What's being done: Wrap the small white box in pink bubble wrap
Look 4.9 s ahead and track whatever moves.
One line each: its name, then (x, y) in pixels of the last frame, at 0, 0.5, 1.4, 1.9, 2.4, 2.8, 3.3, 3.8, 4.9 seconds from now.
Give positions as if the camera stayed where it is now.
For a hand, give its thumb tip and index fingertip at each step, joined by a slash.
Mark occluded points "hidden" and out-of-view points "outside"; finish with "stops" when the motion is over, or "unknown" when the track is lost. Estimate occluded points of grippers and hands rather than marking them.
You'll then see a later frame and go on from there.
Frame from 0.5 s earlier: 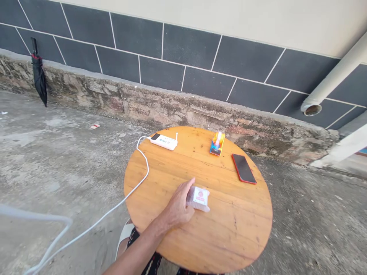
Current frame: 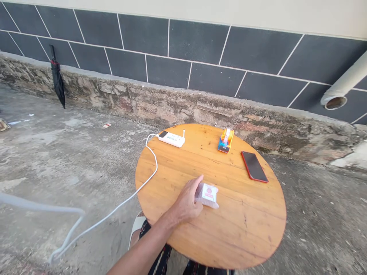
pink bubble wrap sheet: (208, 196) (208, 195) (206, 194) (206, 195) (208, 193) (209, 191) (209, 187) (209, 186) (214, 189)
left hand: (196, 204)/(204, 177) (197, 203)/(203, 176) (204, 197)/(203, 177) (201, 200)/(205, 175) (202, 204)/(205, 175) (200, 204)/(203, 174) (200, 205)/(204, 173) (202, 204)/(204, 176) (200, 173)/(199, 163)

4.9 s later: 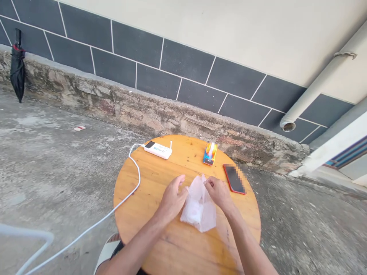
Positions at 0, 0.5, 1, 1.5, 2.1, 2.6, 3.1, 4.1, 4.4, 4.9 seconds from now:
small white box with red logo: (193, 212) (193, 212) (193, 212) (193, 212) (193, 212) (193, 212) (193, 212) (196, 208) (227, 208) (239, 212)
pink bubble wrap sheet: (199, 205) (205, 204) (211, 203) (212, 203) (204, 196) (200, 195) (199, 213) (192, 217) (193, 217) (195, 215)
left hand: (187, 188)/(186, 177) (197, 180)/(194, 177) (200, 184)/(195, 185) (187, 183)/(186, 187) (178, 180)/(178, 182) stops
right hand: (208, 183)/(208, 189) (216, 185)/(217, 192) (219, 188)/(217, 193) (220, 190)/(218, 195) (219, 186)/(216, 188) (204, 208)/(204, 207) (203, 274)/(200, 271) (199, 215)/(196, 196) (229, 214)/(230, 198) (235, 223)/(232, 211)

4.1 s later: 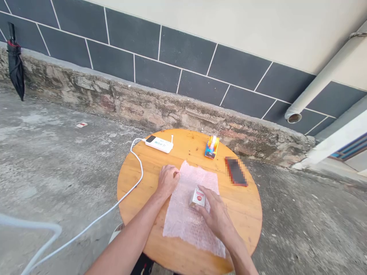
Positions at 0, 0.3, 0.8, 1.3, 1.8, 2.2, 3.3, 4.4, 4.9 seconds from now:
small white box with red logo: (198, 199) (229, 199) (241, 203) stops
left hand: (178, 173)/(180, 176) (178, 173)/(180, 176) (178, 173)/(180, 176) (177, 171)/(178, 165) (188, 214)/(195, 204) (187, 216)/(193, 205) (193, 211)/(200, 199) (185, 200)/(194, 196) (185, 200)/(191, 192)
right hand: (201, 206)/(198, 188) (231, 205)/(232, 189) (237, 213)/(234, 202) (199, 230)/(193, 217) (199, 230)/(194, 217) (211, 220)/(206, 217) (206, 194)/(202, 185) (205, 196)/(203, 186) (208, 195)/(204, 187)

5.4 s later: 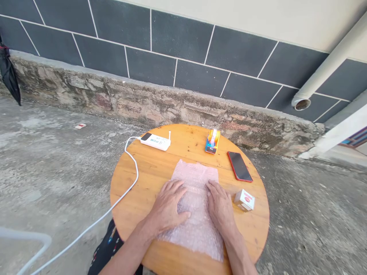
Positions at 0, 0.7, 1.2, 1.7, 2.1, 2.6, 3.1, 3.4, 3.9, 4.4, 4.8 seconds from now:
small white box with red logo: (245, 200) (245, 200) (245, 200) (245, 200) (245, 200) (245, 200) (219, 200) (196, 199) stops
left hand: (186, 214)/(189, 192) (186, 214)/(189, 192) (183, 193)/(196, 184) (186, 192)/(196, 190) (186, 191)/(196, 191) (181, 188)/(194, 185) (179, 185)/(186, 184) stops
right hand: (211, 193)/(206, 185) (214, 194)/(206, 186) (214, 193)/(206, 185) (211, 194)/(206, 186) (191, 231)/(184, 214) (249, 216)/(254, 197) (217, 209)/(220, 191) (194, 207)/(196, 190) (193, 207)/(191, 191) stops

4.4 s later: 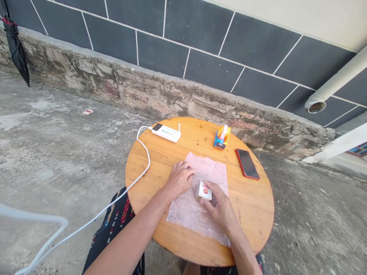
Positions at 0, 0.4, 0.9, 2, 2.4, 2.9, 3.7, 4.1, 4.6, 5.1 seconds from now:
pink bubble wrap sheet: (201, 198) (201, 198) (201, 198) (201, 198) (201, 198) (201, 198) (203, 187) (204, 188) (208, 185) (208, 185)
left hand: (190, 176)/(196, 177) (190, 177)/(196, 176) (191, 176)/(196, 177) (191, 176)/(196, 176) (191, 176)/(196, 176) (192, 176)/(199, 171) (191, 209)/(196, 216) (192, 209)/(197, 215) (199, 190)/(202, 193) (206, 184)/(207, 187)
right hand: (204, 199)/(201, 183) (204, 199)/(201, 183) (204, 199)/(201, 184) (204, 199)/(202, 183) (206, 201)/(209, 179) (212, 231)/(204, 227) (210, 200)/(207, 180) (211, 196)/(208, 178) (231, 208)/(228, 187) (229, 193)/(227, 185)

